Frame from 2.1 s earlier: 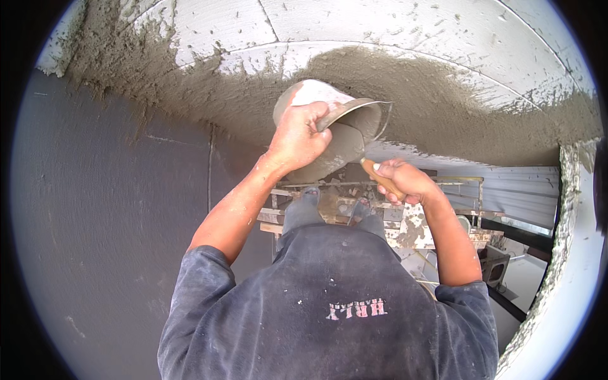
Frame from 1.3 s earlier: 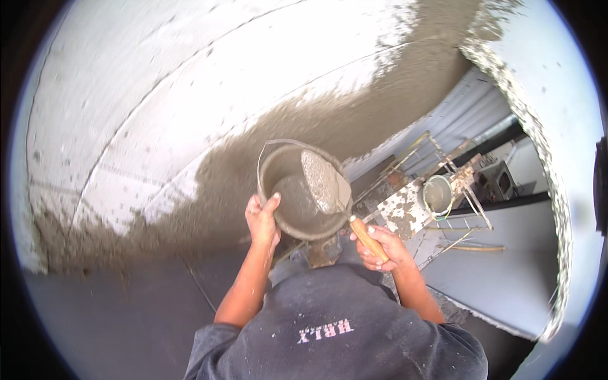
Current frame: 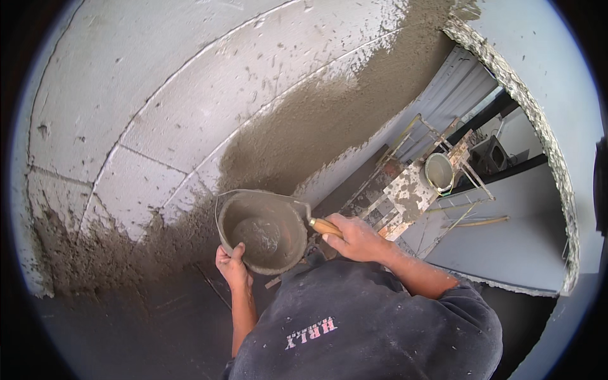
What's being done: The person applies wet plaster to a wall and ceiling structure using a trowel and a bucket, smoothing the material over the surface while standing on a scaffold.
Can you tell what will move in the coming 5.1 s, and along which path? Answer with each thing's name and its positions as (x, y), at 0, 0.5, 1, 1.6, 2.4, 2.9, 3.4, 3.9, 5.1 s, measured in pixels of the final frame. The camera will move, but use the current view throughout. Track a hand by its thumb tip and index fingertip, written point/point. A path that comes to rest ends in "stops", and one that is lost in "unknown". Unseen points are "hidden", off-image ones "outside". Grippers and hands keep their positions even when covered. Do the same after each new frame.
wooden-handled trowel: (309, 218) (333, 185) (348, 202) (444, 183) outside (302, 209) (260, 209) (230, 226) (233, 211)
mortar-coated bucket with wire handle: (263, 231) (310, 192) (343, 160) (328, 187) (252, 234) (267, 221) (248, 230) (210, 253) (212, 247)
left hand: (241, 245)/(235, 246) (294, 181)/(285, 185) (322, 151)/(315, 155) (301, 187)/(295, 183) (227, 247)/(221, 244) (240, 227)/(238, 238) (220, 238)/(219, 252) (196, 275)/(204, 295) (199, 270)/(208, 291)
right hand: (328, 237)/(330, 225) (355, 208)/(347, 196) (373, 206)/(369, 204) (448, 207)/(444, 198) (318, 48)/(352, 18) (327, 222)/(317, 210) (306, 232)/(284, 220) (282, 240)/(254, 233) (274, 228)/(260, 220)

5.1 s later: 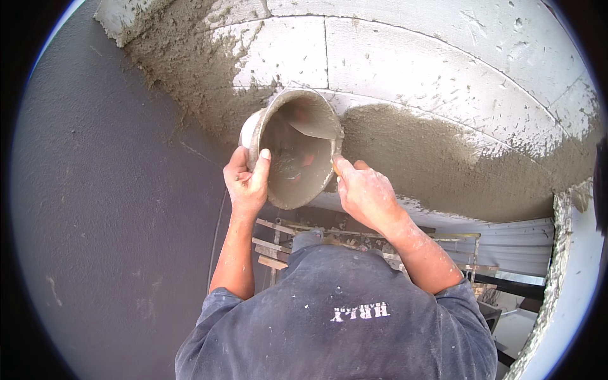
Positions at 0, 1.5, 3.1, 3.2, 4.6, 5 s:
wooden-handled trowel: (333, 144) (469, 250) (470, 206) (473, 212) (356, 340) (331, 341)
mortar-coated bucket with wire handle: (295, 148) (357, 194) (409, 225) (412, 229) (343, 301) (325, 312)
left hand: (266, 152)/(253, 170) (355, 180)/(348, 181) (420, 206)/(415, 206) (425, 208)/(419, 207) (525, 85)/(548, 65) (512, 57)/(532, 39)
right hand: (346, 185)/(341, 170) (453, 283)/(462, 265) (444, 225)/(452, 228) (448, 229)/(456, 232) (361, 328)/(361, 329) (340, 332)/(338, 333)

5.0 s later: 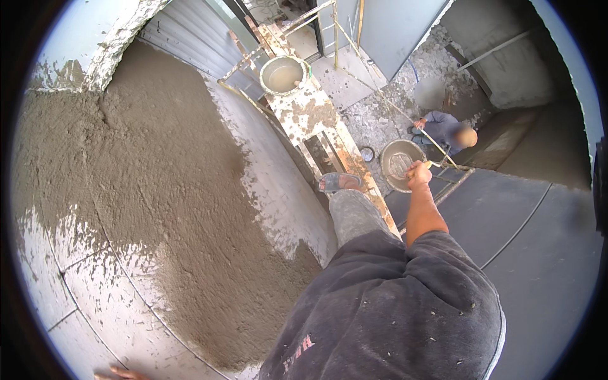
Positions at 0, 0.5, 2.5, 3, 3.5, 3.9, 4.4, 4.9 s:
wooden-handled trowel: (427, 164) (437, 176) (325, 124) (256, 165) (280, 167) outside (139, 98) (284, 188)
mortar-coated bucket with wire handle: (403, 165) (400, 176) (429, 97) stops
right hand: (413, 163)/(415, 163) (423, 172)/(423, 173) (326, 128)/(326, 136) (265, 168)/(272, 174) (299, 179)/(296, 186) (347, 19)/(346, 17) (138, 142)/(145, 135) (317, 198)/(314, 186)

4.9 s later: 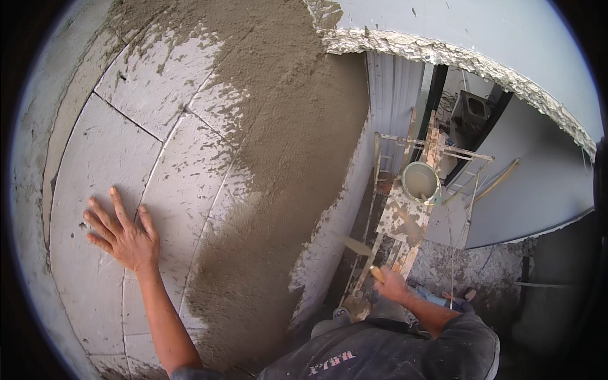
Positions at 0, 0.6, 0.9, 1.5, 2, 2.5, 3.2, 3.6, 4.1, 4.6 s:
wooden-handled trowel: (367, 256) (432, 320) (428, 341) (466, 252) (471, 233) (445, 281) hidden hidden (414, 284) (414, 305)
left hand: (138, 205)/(111, 186) (136, 206)/(110, 193) (129, 205)/(105, 193) (218, 81)/(196, 68) (441, 6)/outside (509, 15)/(518, 5) (507, 21)/(513, 8) (508, 23)/(515, 9) (516, 27)/(521, 11) (496, 60)/(507, 51)
right hand: (377, 282)/(383, 275) (419, 331)/(418, 335) (412, 346)/(412, 347) (454, 268)/(453, 272) (458, 246)/(458, 252) (424, 279)/(420, 285) (482, 273)/(477, 278) (454, 280)/(447, 283) (401, 269)/(396, 272) (405, 289)/(403, 290)

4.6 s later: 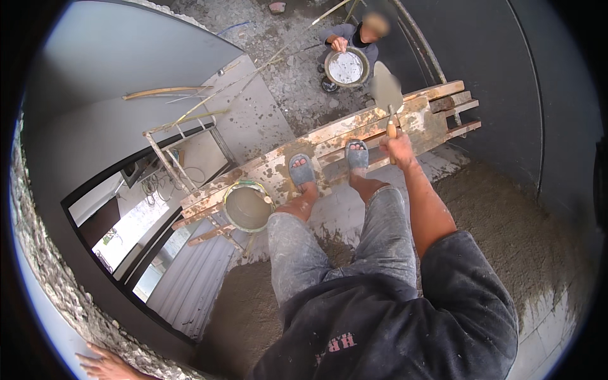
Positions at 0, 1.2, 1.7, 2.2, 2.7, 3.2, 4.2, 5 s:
wooden-handled trowel: (389, 106) (341, 72) (371, 170) hidden (488, 193) (436, 253) (559, 313) (526, 271)
mortar-coated bucket with wire handle: (347, 67) (395, 94) (410, 197) (496, 253) (460, 218) (430, 272) (423, 162) (518, 291)
left hand: (96, 337)/(82, 342) (274, 165)/(260, 146) (311, 175)/(306, 137) (372, 194)/(373, 162) (381, 205)/(388, 167) (351, 242)/(360, 204) (329, 203)/(327, 119) (474, 269)/(494, 232)
right hand: (382, 138)/(383, 138) (357, 118)/(354, 112) (405, 272)/(406, 248) (553, 234)/(553, 196) (498, 244)/(499, 240) (441, 305)/(454, 293) (525, 349)/(523, 339) (505, 310)/(512, 306)

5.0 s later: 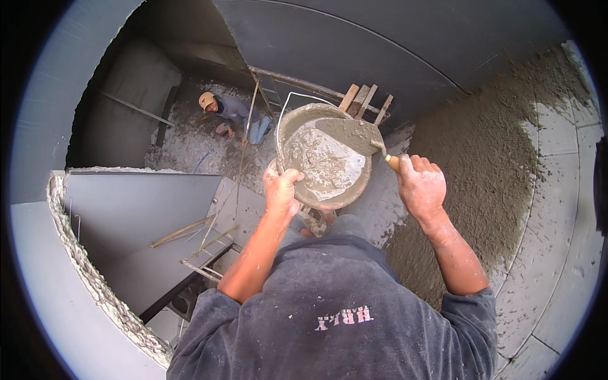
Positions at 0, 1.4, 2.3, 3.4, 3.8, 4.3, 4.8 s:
wooden-handled trowel: (371, 142) (541, 186) (342, 171) (545, 149) (371, 146) (348, 169) (360, 142)
mortar-coated bucket with wire handle: (324, 157) (288, 166) (313, 159) (295, 163) (318, 159) (314, 156) (284, 156)
left hand: (300, 173)/(295, 155) (265, 187)/(260, 170) (291, 179)/(288, 163) (272, 183)/(268, 166) (291, 176)/(290, 156) (291, 176)/(287, 157) (260, 178)/(256, 160)
right hand: (402, 172)/(404, 165) (534, 217)/(535, 223) (376, 197)/(383, 188) (545, 189)/(546, 192) (402, 171)/(406, 167) (378, 196)/(385, 187) (400, 174)/(400, 164)

